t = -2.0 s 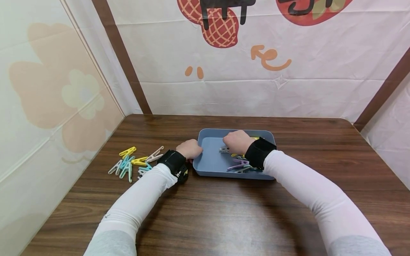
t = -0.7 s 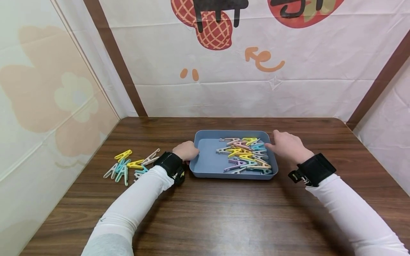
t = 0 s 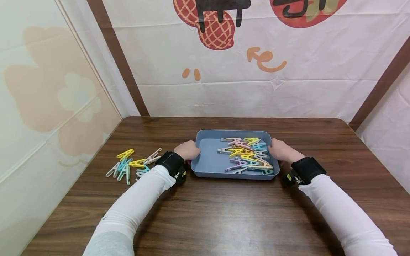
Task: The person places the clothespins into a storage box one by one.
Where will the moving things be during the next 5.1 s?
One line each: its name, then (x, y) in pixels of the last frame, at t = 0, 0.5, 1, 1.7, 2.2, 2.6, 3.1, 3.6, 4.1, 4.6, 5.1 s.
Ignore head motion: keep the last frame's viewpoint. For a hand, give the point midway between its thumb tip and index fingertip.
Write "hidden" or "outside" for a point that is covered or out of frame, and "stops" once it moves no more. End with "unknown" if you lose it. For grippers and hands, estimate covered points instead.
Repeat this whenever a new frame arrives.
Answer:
blue-gray storage tray: (235, 155) (242, 157) stops
beige clothespin: (154, 156) (154, 156) (154, 156) (154, 156) (154, 156) (155, 154) (159, 151) (170, 140) (204, 126) (229, 136) hidden
left hand: (188, 154) (194, 156) (197, 157) (187, 154) (160, 142) (151, 152) (150, 157) (163, 144) (196, 132) (216, 141) (221, 147)
right hand: (261, 146) (268, 147) stops

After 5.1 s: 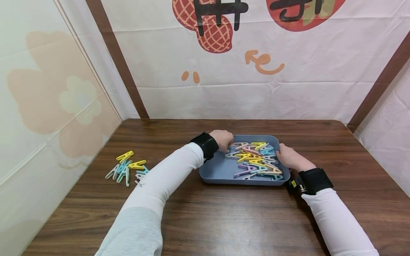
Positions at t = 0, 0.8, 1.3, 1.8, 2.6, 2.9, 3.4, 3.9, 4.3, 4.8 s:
yellow clothespin: (126, 156) (126, 156) (126, 156) (126, 156) (126, 157) (129, 153) (129, 152) (131, 147) (149, 130) (188, 128)
left hand: (220, 149) (225, 148) (217, 145) (175, 137) (122, 152) (119, 154) (118, 157) (121, 151) (140, 133) (179, 132)

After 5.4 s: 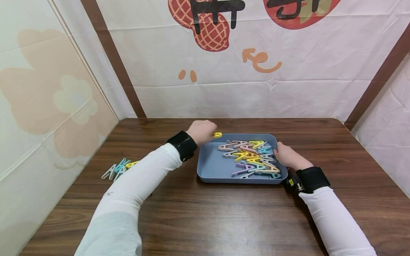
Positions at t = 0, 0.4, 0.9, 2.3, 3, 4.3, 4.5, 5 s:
yellow clothespin: (217, 135) (221, 141) (223, 143) (219, 144) stops
turquoise clothespin: (119, 167) (119, 167) (119, 167) (119, 167) (119, 167) (120, 167) (120, 165) (140, 143)
left hand: (204, 135) (210, 137) (214, 138) (172, 134) (116, 148) (117, 161) (117, 159) (137, 141)

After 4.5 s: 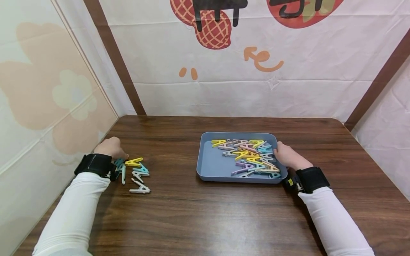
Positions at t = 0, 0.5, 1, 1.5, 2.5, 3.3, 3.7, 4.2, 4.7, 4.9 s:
turquoise clothespin: (119, 163) (140, 141) (182, 130) (209, 137) hidden (209, 147) stops
left hand: (117, 156) (137, 139) (176, 131) (202, 139) (206, 151) (204, 144) (181, 137) (139, 141) (124, 156) (129, 160)

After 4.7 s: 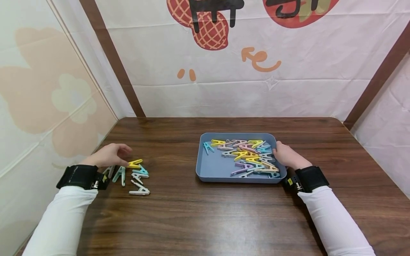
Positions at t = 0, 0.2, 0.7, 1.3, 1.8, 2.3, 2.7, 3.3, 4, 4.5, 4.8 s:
yellow clothespin: (135, 164) (136, 164) (137, 161) (134, 158) (145, 147) (182, 141) (204, 145) (225, 157) (221, 158) (221, 156) (216, 156)
left hand: (123, 158) (128, 162) (133, 164) (130, 160) (141, 148) (178, 143) (199, 148) (217, 160) (213, 159) stops

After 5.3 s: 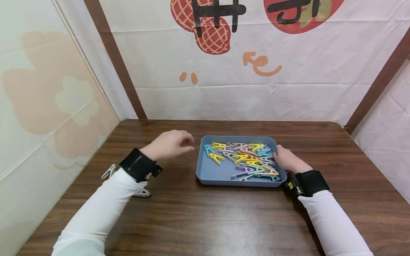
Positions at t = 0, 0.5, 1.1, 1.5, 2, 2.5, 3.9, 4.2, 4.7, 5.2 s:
turquoise clothespin: (142, 171) (142, 171) (144, 172) (144, 172) (146, 169) (147, 168) (192, 148) (210, 153) (215, 167) (212, 164)
left hand: (185, 147) (145, 155) (134, 171) (132, 170) (134, 168) (134, 169) (178, 151) (194, 156) (201, 166) (196, 164)

